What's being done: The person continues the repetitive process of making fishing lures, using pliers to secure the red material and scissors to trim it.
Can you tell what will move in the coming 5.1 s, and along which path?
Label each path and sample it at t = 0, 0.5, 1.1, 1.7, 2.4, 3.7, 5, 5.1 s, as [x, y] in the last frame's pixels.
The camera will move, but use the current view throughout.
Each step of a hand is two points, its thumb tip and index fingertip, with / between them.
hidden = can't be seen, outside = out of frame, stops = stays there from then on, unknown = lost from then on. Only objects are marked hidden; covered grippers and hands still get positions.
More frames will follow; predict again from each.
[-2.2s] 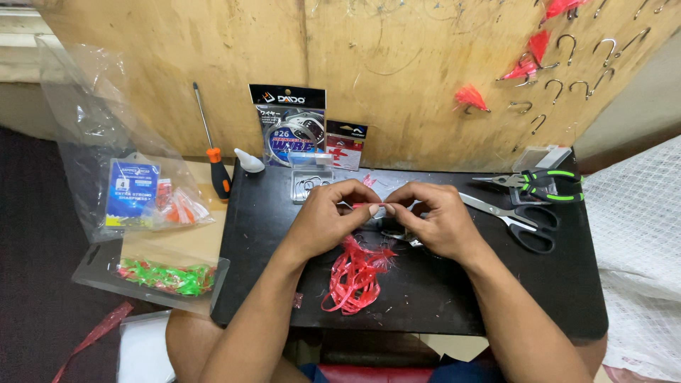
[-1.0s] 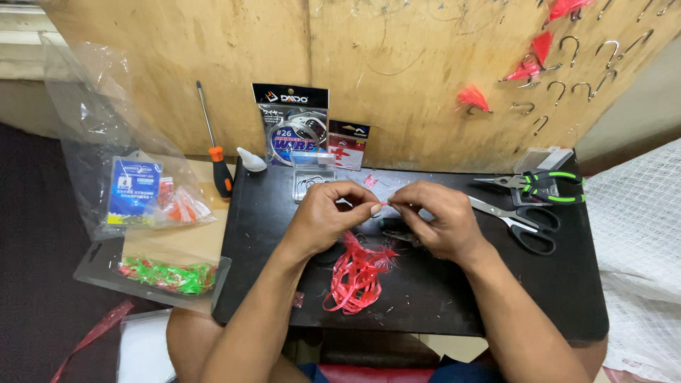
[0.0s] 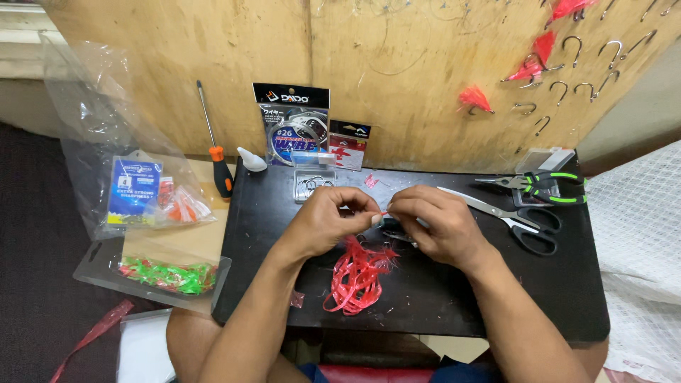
hook with a slim red fiber strip: [381, 215] [364, 215] [382, 211] [381, 214] [359, 205] [321, 161] [328, 181] [330, 178]
left hand: [377, 220]/[379, 214] [384, 217]/[380, 213] [379, 216]/[380, 211] [382, 218]/[382, 212] [374, 203]/[372, 200] [325, 161]/[323, 160] [343, 173]/[341, 172] [343, 174]/[341, 171]
right hand: [393, 212]/[388, 210] [390, 213]/[390, 213] [390, 213]/[386, 212] [390, 213]/[389, 204] [413, 182]/[412, 170] [414, 189]/[416, 185] [396, 214]/[396, 198] [415, 190]/[412, 179]

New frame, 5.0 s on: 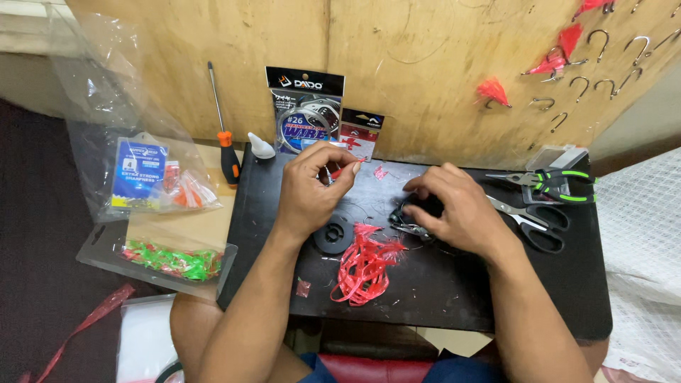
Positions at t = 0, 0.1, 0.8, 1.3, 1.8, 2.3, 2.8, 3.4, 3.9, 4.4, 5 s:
hook with a slim red fiber strip: [343, 169] [344, 166] [352, 159] [380, 207] [381, 211] [376, 179] [401, 214] [387, 189] stops
hook with a fluffy red tuft: [366, 230] [366, 230] [366, 230] [368, 225] [370, 220] [372, 215] stops
left hand: [358, 162]/[356, 161] [358, 163]/[356, 160] [358, 165]/[356, 162] [385, 205]/[385, 201] [378, 205]/[380, 204] [374, 181]/[373, 176] [400, 216]/[402, 212] [385, 190]/[387, 187] [379, 180]/[381, 178] [384, 183]/[385, 180] [388, 183]/[387, 178]
right hand: [408, 206]/[408, 190] [428, 182]/[424, 172] [438, 206]/[444, 204] [437, 178]/[440, 176] [432, 175]/[436, 176] [446, 172]/[441, 149] [406, 203]/[392, 177] [410, 196]/[405, 193] [421, 193]/[420, 189] [415, 191]/[419, 195] [413, 193]/[420, 204]

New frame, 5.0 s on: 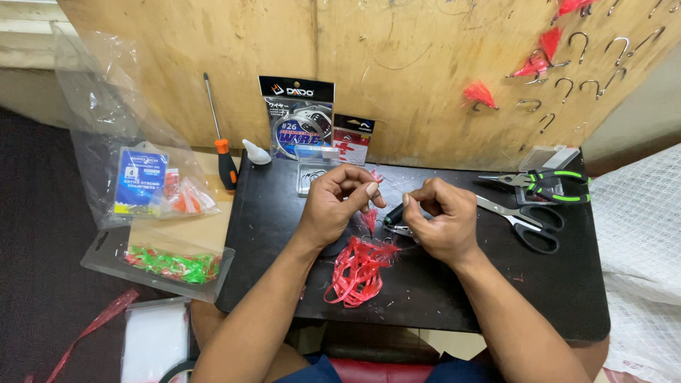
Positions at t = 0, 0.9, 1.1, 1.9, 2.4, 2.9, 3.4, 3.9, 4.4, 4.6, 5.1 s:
left hand: [378, 187]/[378, 181] [389, 197]/[389, 193] [388, 200]/[389, 196] [377, 203]/[380, 201] [363, 182]/[367, 181] [374, 190]/[378, 191] [383, 198]/[385, 195] [382, 194]/[384, 190] [382, 200]/[382, 196] [381, 197]/[383, 197] [327, 157]/[334, 161]
right hand: [402, 196]/[410, 206] [393, 200]/[394, 188] [395, 202]/[394, 196] [391, 203]/[393, 212] [403, 188]/[405, 191] [399, 203]/[404, 209] [394, 193]/[394, 193] [387, 194]/[386, 190] [387, 198]/[388, 197] [388, 199]/[387, 198] [405, 185]/[403, 184]

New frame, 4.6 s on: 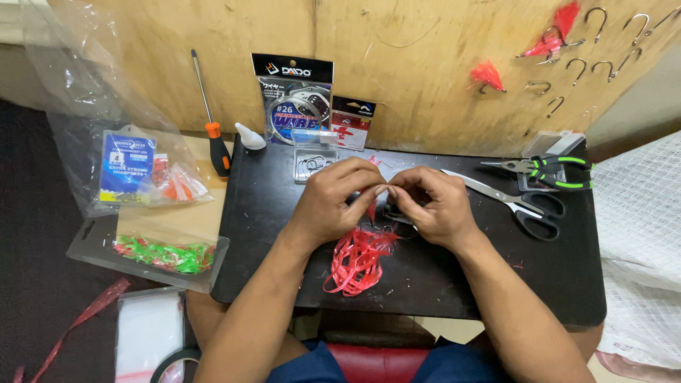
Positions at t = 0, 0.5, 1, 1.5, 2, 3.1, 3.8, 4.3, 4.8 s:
hook with a slim red fiber strip: [381, 188] [388, 173] [393, 169] [376, 186] [385, 189] [386, 188] [386, 188] [386, 189] [380, 176]
left hand: [384, 186]/[386, 185] [328, 143]/[335, 147] [308, 139]/[314, 148] [351, 175]/[354, 154] [391, 193]/[393, 186] [387, 192]/[386, 192] [388, 191]/[388, 189] [387, 192]/[389, 189] [381, 177]/[382, 172]
right hand: [391, 187]/[389, 186] [408, 173]/[407, 171] [414, 169]/[412, 170] [395, 183]/[393, 182] [396, 189]/[392, 189] [400, 186]/[395, 189] [398, 186]/[392, 188] [397, 187]/[391, 190] [394, 184]/[399, 159]

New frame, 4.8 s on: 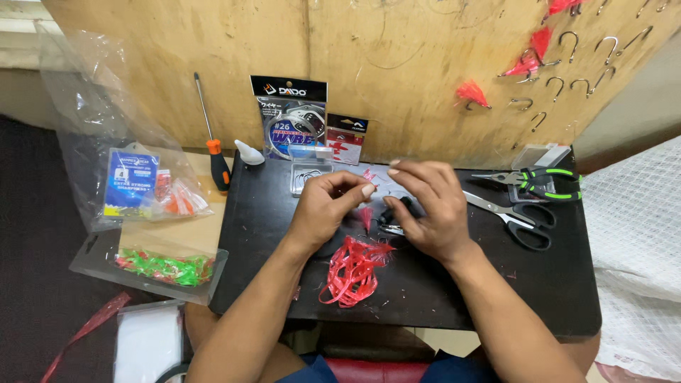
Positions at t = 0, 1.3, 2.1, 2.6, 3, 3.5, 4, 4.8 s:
hook with a slim red fiber strip: [372, 188] [359, 173] [381, 199] [401, 223] [364, 213] [354, 193] [355, 193] [385, 207]
left hand: [373, 189]/[374, 184] [359, 168]/[360, 168] [386, 196]/[387, 197] [402, 218]/[399, 219] [386, 203]/[385, 201] [373, 186]/[373, 184] [376, 186]/[375, 185] [384, 202]/[384, 202]
right hand: [384, 196]/[389, 172] [380, 217]/[385, 212] [422, 181]/[417, 185] [395, 179]/[398, 191] [381, 206]/[396, 217] [429, 182]/[430, 171] [375, 194]/[377, 189] [384, 192]/[384, 192]

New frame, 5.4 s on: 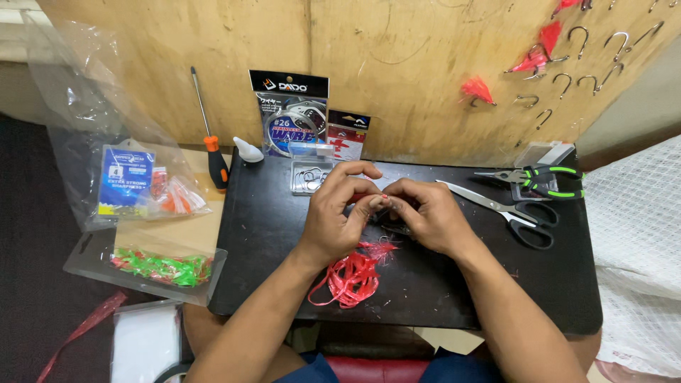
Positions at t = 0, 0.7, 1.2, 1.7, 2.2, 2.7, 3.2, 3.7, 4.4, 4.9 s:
left hand: [378, 192]/[379, 194] [371, 184]/[372, 187] [389, 203]/[390, 205] [383, 198]/[382, 199] [370, 183]/[370, 189] [376, 191]/[378, 194] [382, 198]/[383, 198] [377, 191]/[379, 195] [371, 184]/[371, 188] [386, 201]/[384, 201]
right hand: [385, 201]/[380, 201] [377, 197]/[377, 195] [398, 187]/[399, 187] [386, 192]/[386, 195] [378, 198]/[379, 192] [392, 198]/[392, 200] [388, 193]/[388, 195] [399, 188]/[397, 178] [375, 198]/[376, 195] [390, 188]/[392, 191]

